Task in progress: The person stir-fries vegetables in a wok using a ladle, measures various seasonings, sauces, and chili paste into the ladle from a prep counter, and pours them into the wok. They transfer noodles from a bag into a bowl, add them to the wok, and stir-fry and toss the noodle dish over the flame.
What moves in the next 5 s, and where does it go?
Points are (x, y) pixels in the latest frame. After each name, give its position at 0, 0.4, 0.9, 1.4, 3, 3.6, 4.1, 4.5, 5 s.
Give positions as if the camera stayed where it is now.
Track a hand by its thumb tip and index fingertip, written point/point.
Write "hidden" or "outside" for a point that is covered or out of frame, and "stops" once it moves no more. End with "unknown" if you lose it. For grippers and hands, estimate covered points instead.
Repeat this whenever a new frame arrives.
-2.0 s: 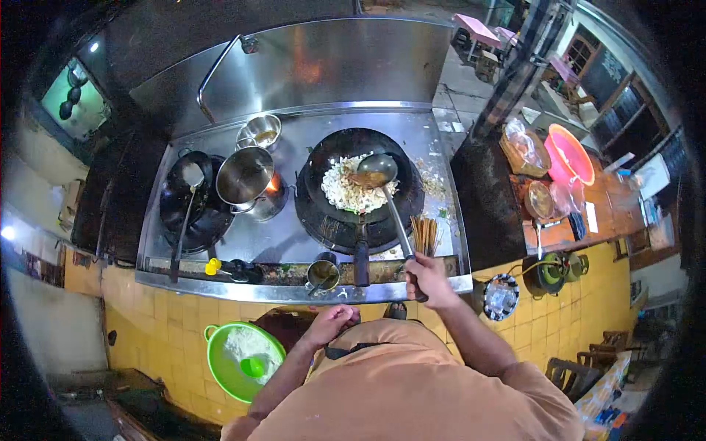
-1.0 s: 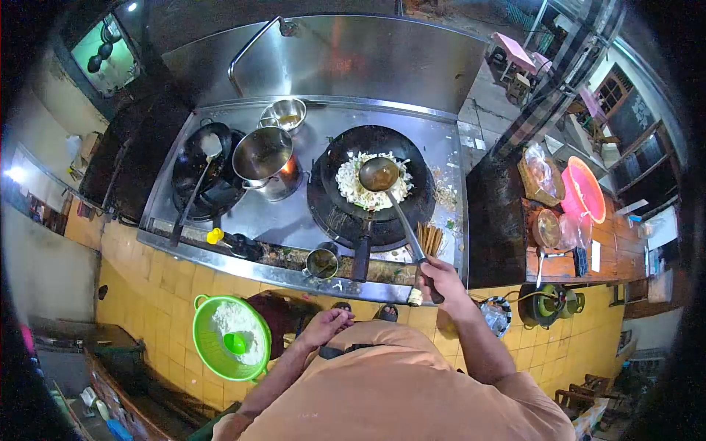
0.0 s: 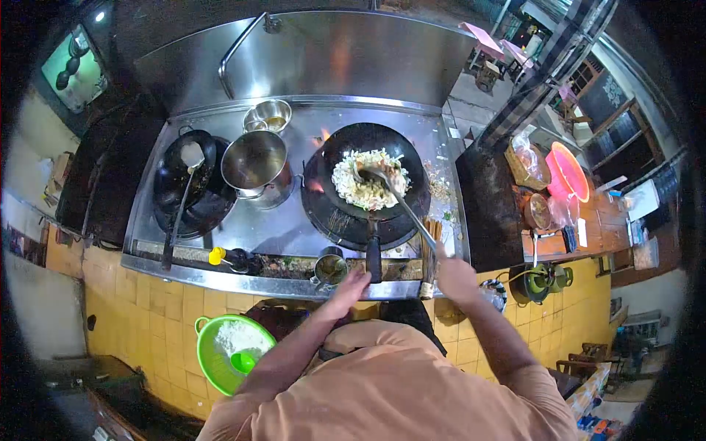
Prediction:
long-handled metal ladle: (406, 208) (399, 196) (412, 218) (433, 242) (441, 249) (442, 248) (452, 235) (429, 203) (428, 196)
black wok with noodles: (370, 174) (370, 171) (372, 175) (378, 187) (380, 190) (385, 193) (384, 199) (376, 176) (375, 179)
left hand: (369, 276)/(370, 273) (384, 256)/(388, 261) (384, 259)/(385, 260) (383, 279)/(380, 283) (382, 284)/(381, 282) (369, 301)/(367, 303) (388, 315)/(387, 314) (384, 262)/(384, 262) (378, 278)/(385, 275)
right hand: (440, 272)/(442, 244) (429, 252)/(428, 233) (454, 270)/(449, 248) (494, 294)/(484, 271) (500, 298)/(490, 268) (467, 297)/(465, 282) (497, 287)/(489, 263) (443, 249)/(442, 244) (455, 258)/(454, 233)

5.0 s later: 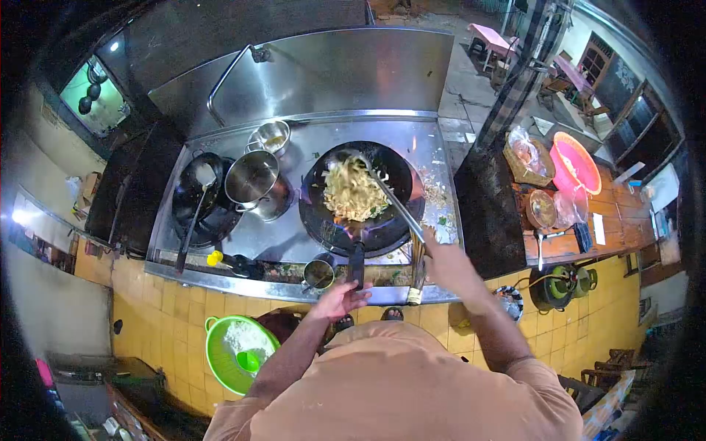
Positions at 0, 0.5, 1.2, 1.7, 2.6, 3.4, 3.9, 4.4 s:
long-handled metal ladle: (393, 198) (374, 218) (399, 220) (398, 263) (391, 231) (378, 235) (376, 219) (385, 213)
black wok with noodles: (360, 187) (352, 186) (352, 214) (351, 206) (353, 187) (353, 186) (337, 193) (333, 209)
left hand: (354, 282)/(364, 279) (360, 258)/(369, 261) (347, 322)/(350, 316) (345, 314)/(349, 308) (352, 277)/(361, 274) (343, 261)/(357, 264) (357, 259)/(363, 261) (348, 299)/(346, 301)
right hand: (424, 260)/(424, 235) (404, 268)/(402, 256) (457, 282)/(449, 251) (464, 313)/(449, 282) (414, 253)/(413, 254) (396, 265)/(394, 261) (421, 278)/(421, 255) (436, 277)/(430, 248)

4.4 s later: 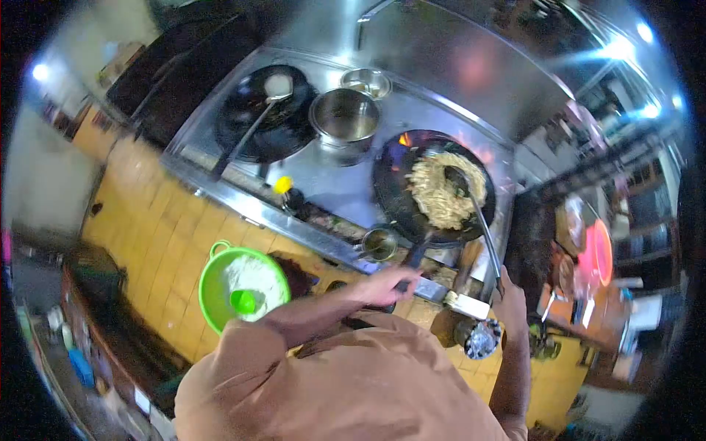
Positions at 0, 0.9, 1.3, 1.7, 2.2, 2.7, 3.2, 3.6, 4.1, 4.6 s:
long-handled metal ladle: (481, 220) (495, 270) (489, 253) (490, 223) (473, 203) (469, 210) (490, 213) (476, 240) (467, 226) (484, 236)
black wok with noodles: (439, 193) (475, 219) (471, 204) (457, 180) (453, 178) (453, 178) (448, 177) (448, 176) (452, 177) (448, 183)
left hand: (417, 284)/(415, 286) (440, 273)/(439, 277) (403, 298)/(410, 289) (428, 260)/(427, 259) (415, 268)/(419, 266) (413, 271)/(418, 268) (416, 259)/(421, 263) (422, 250)/(425, 255) (429, 249)/(430, 255) (435, 251)/(437, 252)
right hand: (500, 294)/(505, 268) (484, 312)/(486, 306) (491, 315)/(493, 296) (481, 276)/(487, 263) (480, 261)/(482, 236) (492, 266)/(490, 241) (501, 274)/(508, 253) (491, 263)/(485, 265) (480, 295)/(488, 269) (491, 282)/(488, 270)

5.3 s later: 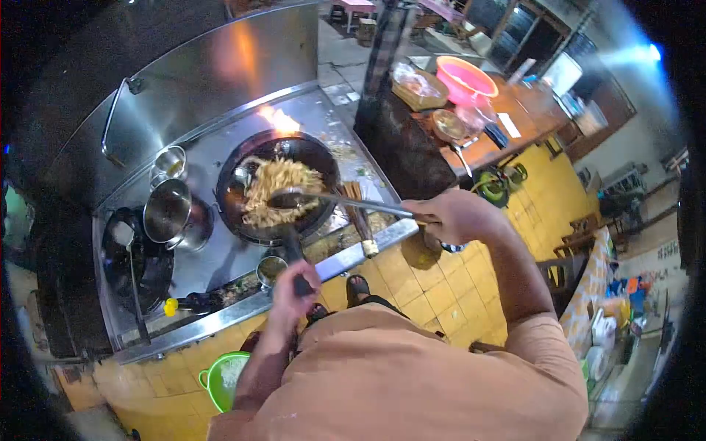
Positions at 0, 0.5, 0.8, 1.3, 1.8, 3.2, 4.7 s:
long-handled metal ladle: (347, 202) (328, 212) (334, 217) (325, 209) (322, 206) (347, 185) (269, 208)
left hand: (305, 265)/(308, 264) (303, 257)/(307, 257) (315, 282)/(313, 279) (298, 254)/(302, 255) (314, 288)/(313, 294) (332, 274)/(340, 272) (282, 242)/(283, 246)
right hand: (430, 224)/(404, 204) (404, 244)/(379, 219) (420, 244)/(390, 218) (397, 239)/(373, 215) (390, 240)/(371, 216) (393, 226)/(382, 216) (460, 169)/(460, 171)

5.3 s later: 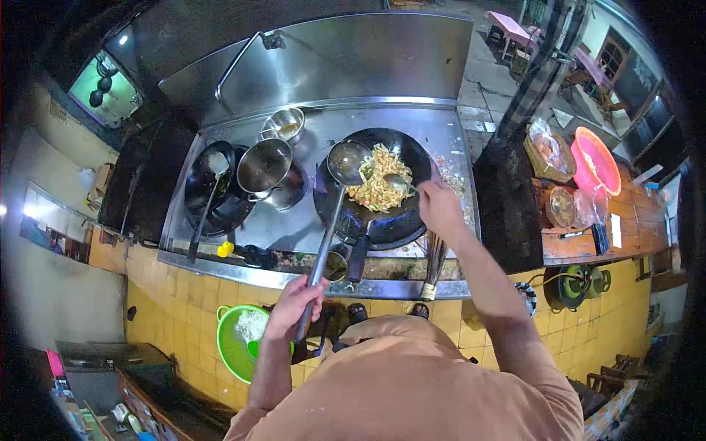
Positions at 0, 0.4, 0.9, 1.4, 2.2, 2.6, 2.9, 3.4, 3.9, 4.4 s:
long-handled metal ladle: (332, 224) (330, 240) (341, 247) (350, 249) (352, 252) (351, 257) (351, 257) (340, 254) (356, 243) (400, 251)
metal tasting spoon: (405, 185) (377, 183) (386, 196) (381, 207) (399, 201) (377, 221) (394, 212) (466, 280) outside (493, 221)
left hand: (320, 287)/(325, 285) (320, 313)/(322, 308) (327, 319)/(328, 316) (336, 323)/(327, 322) (337, 325)/(337, 322) (339, 329)/(337, 323) (331, 328)/(333, 324) (303, 326)/(313, 320) (306, 315)/(318, 311) (341, 330)/(351, 325)
right hand: (426, 194)/(423, 188) (398, 191)/(397, 187) (405, 200)/(406, 203) (389, 216)/(388, 219) (420, 207)/(421, 208) (390, 228)/(389, 231) (410, 216)/(409, 215) (532, 266)/(521, 262) (585, 434)/(569, 421) (509, 245)/(508, 235)

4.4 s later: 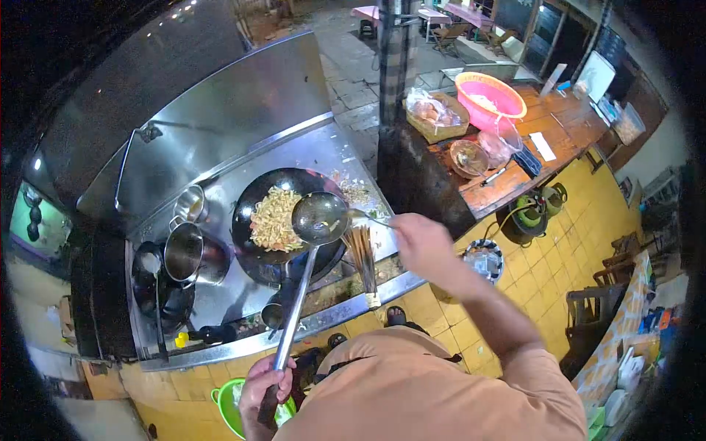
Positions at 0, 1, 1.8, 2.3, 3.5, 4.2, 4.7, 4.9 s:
long-handled metal ladle: (302, 284) (287, 264) (304, 242) (308, 241) (298, 260) (295, 237) (295, 236) (306, 280)
black wok with noodles: (287, 218) (287, 218) (286, 211) (289, 227) (278, 235) (280, 220) (294, 238) (286, 229)
metal tasting spoon: (371, 218) (491, 196) stops
left hand: (281, 374)/(292, 366) (312, 307)/(321, 302) (295, 293)/(303, 292) (287, 317)/(289, 320) (294, 344)/(295, 348) (296, 297)/(297, 299) (306, 355)/(307, 352) (283, 326)/(287, 323)
right hand: (401, 232)/(395, 223) (385, 256)/(376, 266) (361, 279)/(347, 254) (364, 280)/(350, 254) (370, 299)/(352, 275) (326, 258)/(325, 257) (370, 278)/(350, 248) (381, 313)/(357, 287)

